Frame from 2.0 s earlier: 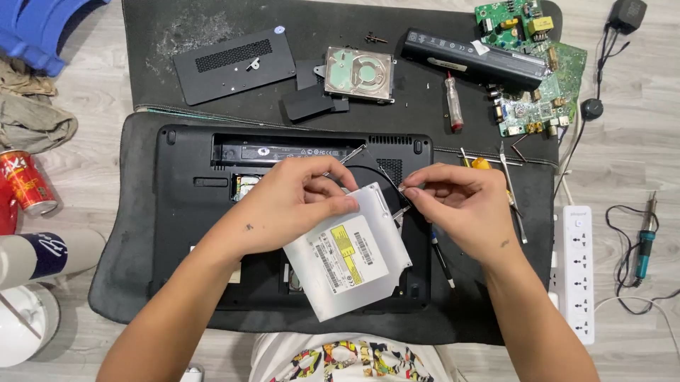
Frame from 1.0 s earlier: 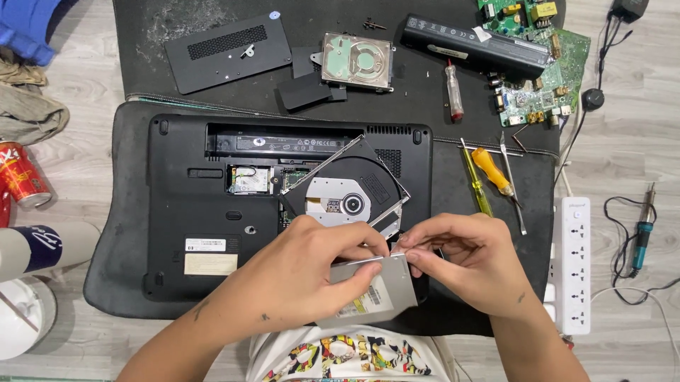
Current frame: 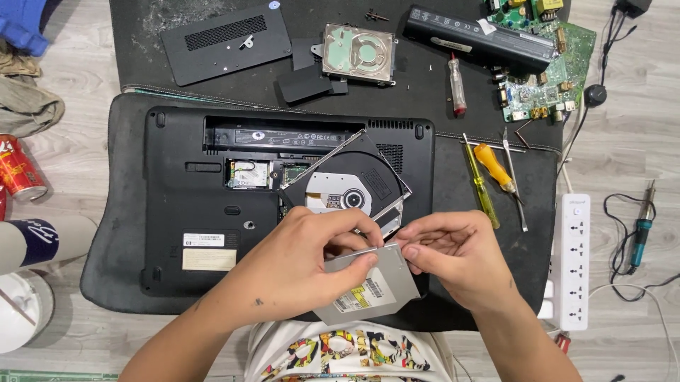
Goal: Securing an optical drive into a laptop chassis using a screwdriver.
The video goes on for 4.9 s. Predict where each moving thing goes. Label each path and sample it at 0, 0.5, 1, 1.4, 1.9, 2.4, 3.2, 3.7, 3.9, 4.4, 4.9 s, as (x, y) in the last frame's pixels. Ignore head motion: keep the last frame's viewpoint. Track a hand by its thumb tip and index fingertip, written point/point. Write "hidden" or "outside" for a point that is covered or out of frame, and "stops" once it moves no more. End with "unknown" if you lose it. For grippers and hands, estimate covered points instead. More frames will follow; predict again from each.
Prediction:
silver optical drive cover with label: (369, 285) (371, 287) (375, 288) (373, 290) (371, 296) (373, 303) (375, 305) (377, 305) (374, 302) (374, 302) (390, 307)
left hand: (373, 257)/(375, 255) (382, 255)/(378, 257) (387, 254)/(382, 253) (386, 255)/(381, 254) (386, 259)/(381, 257) (391, 266)/(385, 265) (393, 265)/(387, 264) (395, 263)/(389, 263) (392, 261)/(384, 261) (389, 258)/(379, 260) (402, 268)/(395, 267)
right hand: (403, 253)/(402, 235) (407, 253)/(407, 237) (410, 250)/(415, 236) (410, 250)/(411, 232) (410, 255)/(408, 229) (416, 259)/(412, 229) (414, 261)/(406, 227) (418, 257)/(415, 224) (477, 221)/(480, 208) (474, 244)/(472, 237) (466, 242)/(468, 242)

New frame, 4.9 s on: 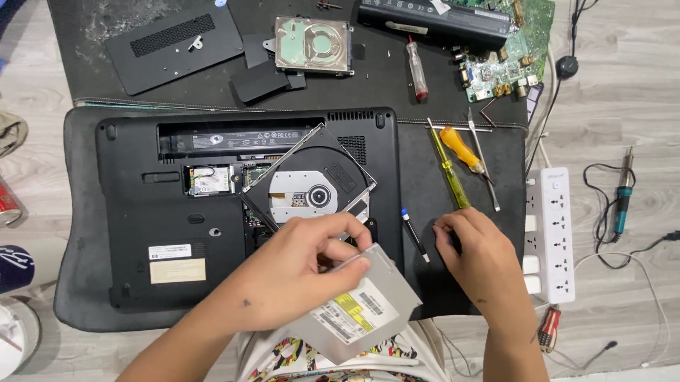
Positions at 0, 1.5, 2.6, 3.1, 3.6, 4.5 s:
silver optical drive cover with label: (356, 305) (424, 289) (409, 295) (412, 294) (399, 320) (369, 307)
black precision screwdriver with blue cap: (414, 235) (414, 235) (414, 235) (414, 235) (414, 235) (484, 218)
left hand: (365, 264)/(359, 263) (436, 273)/(432, 260) (420, 271)/(418, 262) (418, 275)/(415, 265) (412, 270)/(408, 268) (376, 249)/(371, 250)
right hand: (439, 229)/(441, 229) (449, 256)/(462, 255) (436, 259)/(440, 261) (433, 263)/(446, 262) (439, 257)/(451, 256) (476, 228)/(485, 210)

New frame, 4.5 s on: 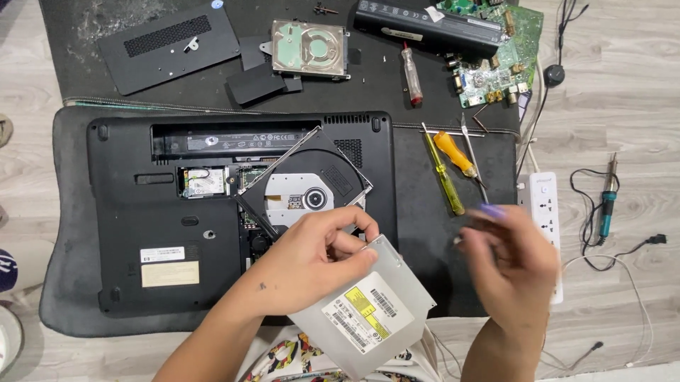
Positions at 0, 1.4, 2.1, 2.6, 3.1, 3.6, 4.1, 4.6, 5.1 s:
silver optical drive cover with label: (364, 310) (369, 306) (369, 306) (368, 306) (368, 306) (366, 305) (370, 304) (372, 301) (377, 293)
black precision screwdriver with blue cap: (478, 222) (445, 274) (442, 261) (435, 266) (438, 264) (436, 265) (443, 272) (434, 267) (450, 281)
left hand: (372, 253)/(366, 253) (380, 249)/(375, 248) (383, 252)/(378, 251) (380, 254)/(378, 252) (386, 256)/(380, 254) (384, 255)/(380, 252) (387, 256)/(385, 250) (388, 254)/(383, 248) (391, 250)/(389, 242)
right hand: (468, 231)/(477, 214) (430, 270)/(461, 276) (446, 266)/(484, 263) (426, 279)/(467, 268) (448, 290)/(472, 261) (450, 269)/(472, 269) (447, 271)/(465, 285) (443, 277)/(459, 280) (446, 282)/(468, 295)

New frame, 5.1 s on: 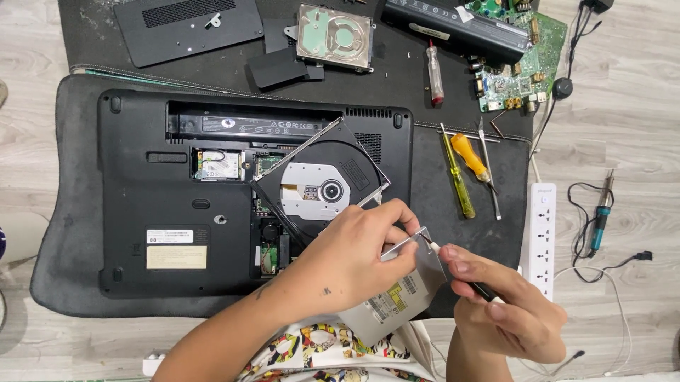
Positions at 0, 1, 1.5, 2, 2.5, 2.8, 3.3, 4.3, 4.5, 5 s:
silver optical drive cover with label: (395, 289) (468, 248) (477, 244) (472, 239) (483, 242) (484, 245) (484, 251) (456, 214) (390, 197) (331, 199)
optical drive body with black disc tray: (322, 185) (322, 185) (322, 185) (322, 185) (322, 185) (322, 185) (322, 185) (334, 206) (307, 211) (271, 215)
black precision screwdriver with blue cap: (472, 281) hidden hidden hidden hidden hidden hidden (530, 222) (472, 209) (416, 205)
left hand: (413, 247)/(409, 239) (446, 305)/(444, 311) (392, 297)/(405, 304) (393, 290)/(401, 294) (392, 271)/(394, 284) (392, 270)/(391, 280) (397, 268)/(403, 265) (328, 268)/(292, 167) (314, 288)/(254, 156) (297, 277)/(243, 164)
right hand: (467, 282)/(490, 296) (512, 277)/(502, 283) (488, 300)/(474, 304) (504, 302)/(472, 295) (523, 326)/(483, 320) (523, 329)/(484, 326) (519, 315)/(488, 326) (504, 220)/(514, 187) (433, 199)/(443, 168) (376, 196)/(379, 162)

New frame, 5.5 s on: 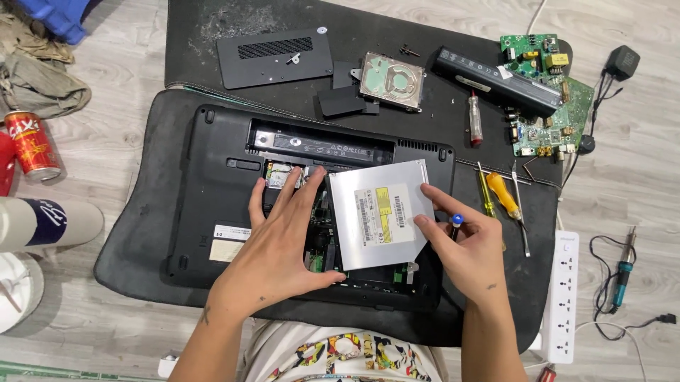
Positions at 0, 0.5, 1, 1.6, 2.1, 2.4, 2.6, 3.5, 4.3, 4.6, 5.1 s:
silver optical drive cover with label: (380, 215) (389, 214) (386, 214) (381, 217) (380, 215) (380, 214) (380, 213) (415, 233) (414, 258) (411, 262) (413, 265)
optical drive body with black disc tray: (331, 221) (337, 223) (334, 221) (331, 224) (332, 224) (332, 226) (335, 223) (359, 238) (409, 214) (411, 220) (413, 221)
black precision screwdriver with blue cap: (455, 226) (430, 232) (440, 232) (456, 235) (433, 240) (489, 251) hidden hidden hidden hidden hidden
left hand: (342, 278)/(320, 173) (341, 272)/(326, 176) (342, 270)/(326, 176) (336, 274)/(326, 175) (344, 281)/(325, 176) (352, 297)/(347, 174) (351, 280)/(351, 171) (394, 299)/(348, 181) (384, 247)/(369, 208) (389, 249)/(381, 210) (391, 248)/(383, 211)
right hand: (420, 219)/(425, 188) (412, 225)/(406, 198) (406, 237)/(422, 189) (422, 228)/(422, 200) (409, 231)/(412, 207) (490, 255)/(478, 222) (457, 258)/(453, 229) (453, 250)/(475, 219) (441, 274)/(478, 249) (406, 305)/(426, 243) (398, 305)/(412, 253)

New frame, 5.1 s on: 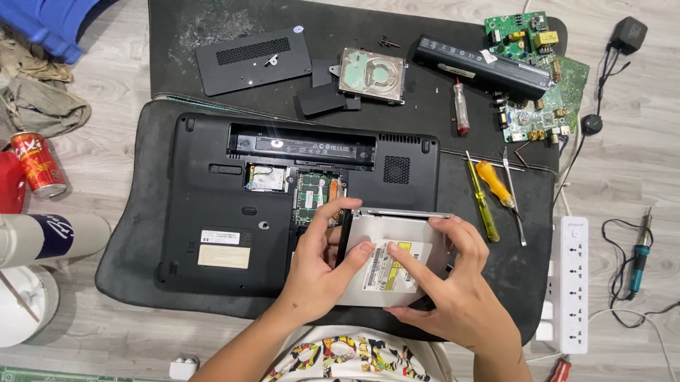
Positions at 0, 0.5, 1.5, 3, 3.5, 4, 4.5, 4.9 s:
silver optical drive cover with label: (395, 260) (393, 262) (414, 272) (407, 294) (402, 283) (395, 277) (419, 261) (398, 263)
optical drive body with black disc tray: (393, 215) (393, 222) (414, 264) (407, 291) (401, 273) (394, 267) (420, 252) (397, 255)
left hand: (370, 244)/(362, 207) (366, 240)/(361, 221) (360, 265)/(378, 243) (352, 285)/(362, 272) (350, 273)/(358, 262) (346, 262)/(354, 252) (413, 312)/(414, 292) (396, 300)/(400, 306)
right hand: (386, 301)/(393, 248) (385, 296)/(391, 253) (463, 282)/(449, 253) (466, 339)/(430, 296) (453, 353)/(428, 300) (444, 354)/(436, 291) (418, 327)/(418, 289) (395, 339)/(400, 293)

